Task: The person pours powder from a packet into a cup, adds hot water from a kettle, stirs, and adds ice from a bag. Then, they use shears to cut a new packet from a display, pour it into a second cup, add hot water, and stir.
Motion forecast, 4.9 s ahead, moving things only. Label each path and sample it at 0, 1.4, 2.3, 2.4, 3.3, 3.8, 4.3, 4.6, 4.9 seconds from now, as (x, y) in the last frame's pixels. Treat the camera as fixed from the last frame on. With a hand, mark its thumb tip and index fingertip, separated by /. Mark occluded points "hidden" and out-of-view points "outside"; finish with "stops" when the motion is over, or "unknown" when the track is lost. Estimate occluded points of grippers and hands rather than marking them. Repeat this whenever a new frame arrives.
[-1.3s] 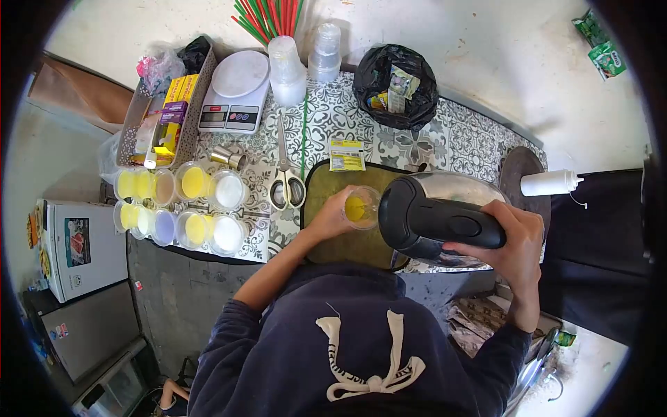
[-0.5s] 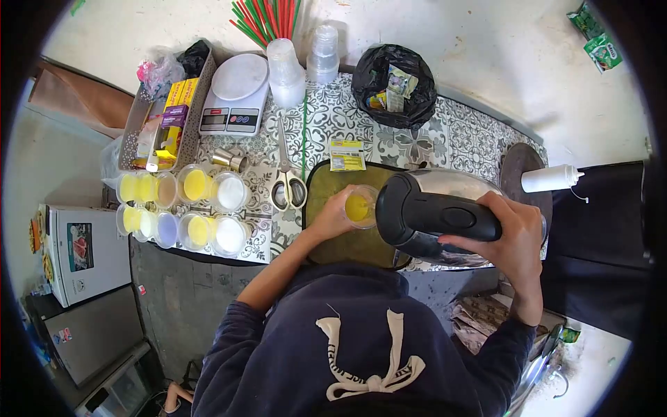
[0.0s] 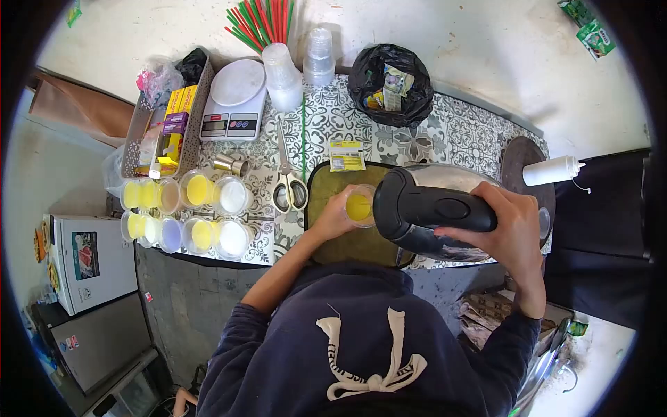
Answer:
steel electric kettle with black handle: (438, 212) (477, 213) (486, 217) stops
clear plastic cup of yellow drink: (361, 205) (361, 206) (357, 188) (359, 193) (378, 200) (379, 183) (382, 184) (377, 184) (375, 189)
metal spoon: (398, 255) (398, 255) (429, 251) (444, 250) (416, 283) (431, 244) (430, 217) (423, 230) (414, 220)
left hand: (374, 220)/(368, 193) (360, 228)/(341, 175) (374, 205)/(364, 168) (377, 210)/(366, 172) (396, 225)/(392, 175) (398, 207)/(393, 157) (401, 207)/(397, 155) (395, 208)/(390, 161) (392, 211)/(387, 165)
right hand: (443, 230)/(474, 198) (511, 250)/(512, 246) (415, 230)/(414, 226) (433, 222)/(436, 218) (395, 203)/(392, 193) (401, 183)/(395, 175) (397, 181)/(394, 175) (401, 208)/(393, 199) (398, 212)/(389, 205)

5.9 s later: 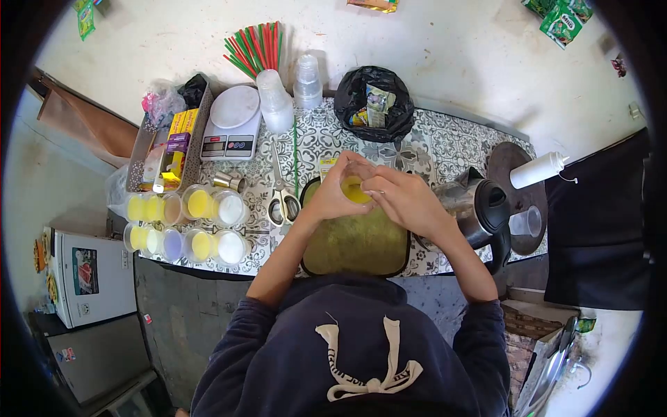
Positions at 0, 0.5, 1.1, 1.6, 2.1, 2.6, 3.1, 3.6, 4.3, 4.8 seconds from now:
clear plastic cup of yellow drink: (356, 186) (359, 176) (366, 185) (361, 167) (354, 185) (354, 204) (354, 204) (354, 205) (355, 204) (353, 199)
metal spoon: (368, 190) (374, 182) (380, 185) (377, 158) (367, 178) (370, 200) (368, 200) (369, 200) (362, 206) (363, 201)
left hand: (373, 206)/(366, 162) (377, 198)/(370, 155) (380, 208)/(377, 161) (380, 185)/(369, 143) (373, 193)/(352, 162) (371, 213)/(358, 184) (368, 212)/(359, 189) (371, 213)/(357, 187) (370, 217)/(352, 186) (368, 210)/(351, 181)
right hand: (373, 196)/(365, 188) (384, 189)/(376, 179) (382, 191)/(377, 182) (378, 162)/(374, 154) (371, 178)/(371, 167) (375, 206)/(380, 202) (372, 209)/(378, 209) (373, 207)/(376, 206) (365, 216)/(365, 215) (366, 219)/(363, 212)

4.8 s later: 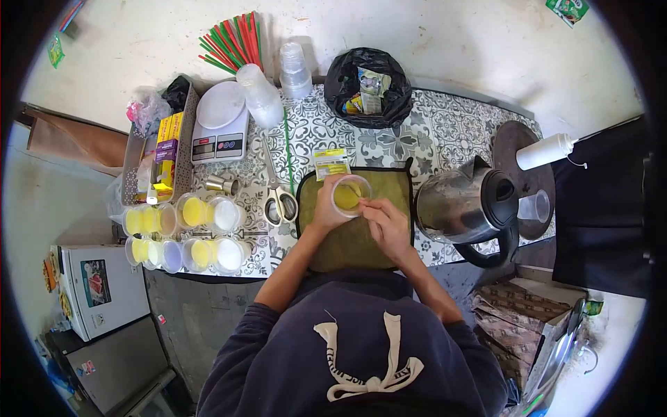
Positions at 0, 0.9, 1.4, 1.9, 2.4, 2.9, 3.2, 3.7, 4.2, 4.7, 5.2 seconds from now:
clear plastic cup of yellow drink: (350, 195) (348, 187) (349, 190) (329, 243) (226, 356) (150, 374) (124, 348) (83, 280) (80, 232) (104, 206) (111, 210)
metal spoon: (361, 198) (357, 192) (361, 194) (373, 265) (221, 375) (129, 385) (101, 350) (81, 265) (109, 217) (137, 191) (142, 196)
left hand: (367, 205)/(347, 176) (362, 194)/(348, 169) (367, 198)/(353, 173) (352, 251)/(325, 221) (240, 354)/(208, 342) (155, 373)/(139, 367) (126, 344)/(115, 341) (88, 276)/(78, 272) (84, 232)/(79, 225) (108, 208)/(103, 198) (114, 213)/(111, 204)
right hand: (365, 217)/(361, 210) (363, 206)/(356, 199) (369, 195)/(362, 190) (400, 281)/(398, 284) (244, 382)/(234, 381) (127, 383)/(120, 380) (104, 356)/(101, 352) (79, 256)/(81, 248) (109, 228)/(112, 223) (138, 194)/(140, 191) (143, 199)/(144, 197)

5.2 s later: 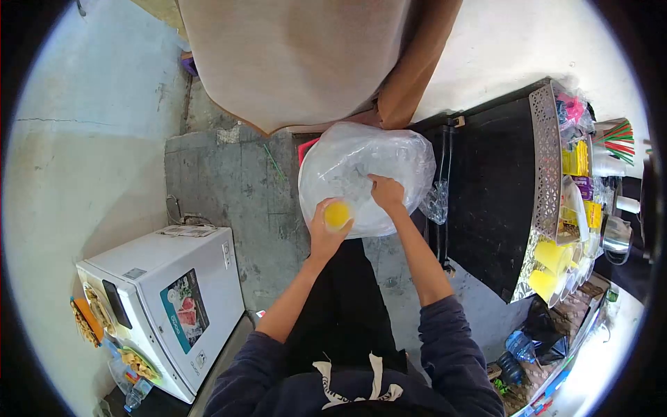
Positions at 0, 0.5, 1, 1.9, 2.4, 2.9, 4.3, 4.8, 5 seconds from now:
clear plastic cup of yellow drink: (337, 215) (333, 208) (333, 207) (333, 202) (328, 201) (324, 205) (319, 203) (324, 203) (326, 203)
metal spoon: (368, 176) (364, 180) (369, 185) (387, 179) (358, 166) (356, 187) (375, 193) (354, 199) (353, 195)
left hand: (353, 220)/(339, 201) (347, 215)/(331, 195) (345, 216)/(331, 193) (348, 209)/(330, 186) (342, 208)/(322, 186) (339, 212)/(320, 190) (332, 209)/(315, 188) (340, 210)/(319, 189) (343, 211)/(320, 188)
right hand: (376, 183)/(369, 177) (373, 182)/(366, 179) (386, 191)/(377, 186) (404, 202)/(400, 186) (367, 177)/(364, 165) (365, 190)/(366, 190) (385, 196)/(385, 198) (362, 202)/(356, 198) (364, 199)/(358, 195)

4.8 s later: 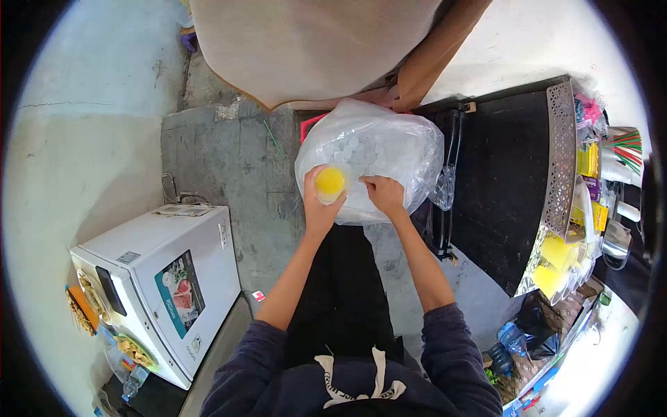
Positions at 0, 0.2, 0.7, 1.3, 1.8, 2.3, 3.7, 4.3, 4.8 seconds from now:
clear plastic cup of yellow drink: (330, 183) (333, 184) (327, 185) (326, 180) (323, 178) (321, 179) (317, 181) (323, 177) (320, 170)
metal spoon: (361, 180) (360, 176) (374, 167) (389, 157) (368, 172) (357, 179) (357, 186) (359, 162) (384, 162)
left hand: (347, 192)/(326, 168) (351, 193)/(328, 167) (345, 193)/(322, 169) (345, 189)/(320, 164) (341, 186)/(313, 161) (338, 187)/(310, 162) (335, 190)/(311, 166) (340, 187)/(317, 160) (337, 179)/(312, 156)
right hand: (368, 183)/(363, 179) (371, 180)/(365, 176) (390, 175)/(383, 169) (408, 170)/(399, 159) (382, 174)/(373, 173) (371, 181)/(362, 179) (372, 184)/(364, 184) (388, 174)/(375, 163) (401, 165)/(396, 162)

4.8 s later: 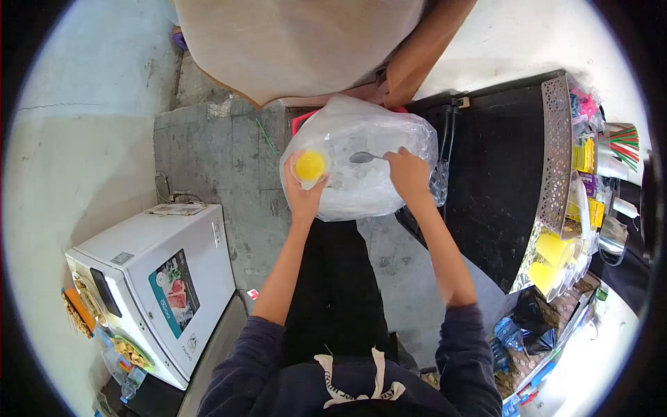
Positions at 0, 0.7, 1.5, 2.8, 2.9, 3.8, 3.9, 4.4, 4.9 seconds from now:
clear plastic cup of yellow drink: (310, 167) (305, 170) (327, 168) (307, 166) (308, 166) (312, 162) stops
metal spoon: (375, 157) (350, 178) (351, 152) (352, 170) (358, 168) (370, 156) (361, 165) (355, 184) (366, 165)
left hand: (328, 176)/(302, 153) (323, 179)/(298, 156) (343, 180)/(322, 151) (325, 176)/(302, 151) (326, 176)/(301, 152) (331, 172)/(306, 146) stops
right hand: (392, 161)/(387, 158) (363, 175)/(359, 179) (381, 166)/(372, 157) (366, 169)/(360, 167) (372, 167)/(365, 165) (386, 160)/(378, 158) (374, 165)/(367, 164) (368, 180)/(360, 183) (383, 162)/(378, 162)

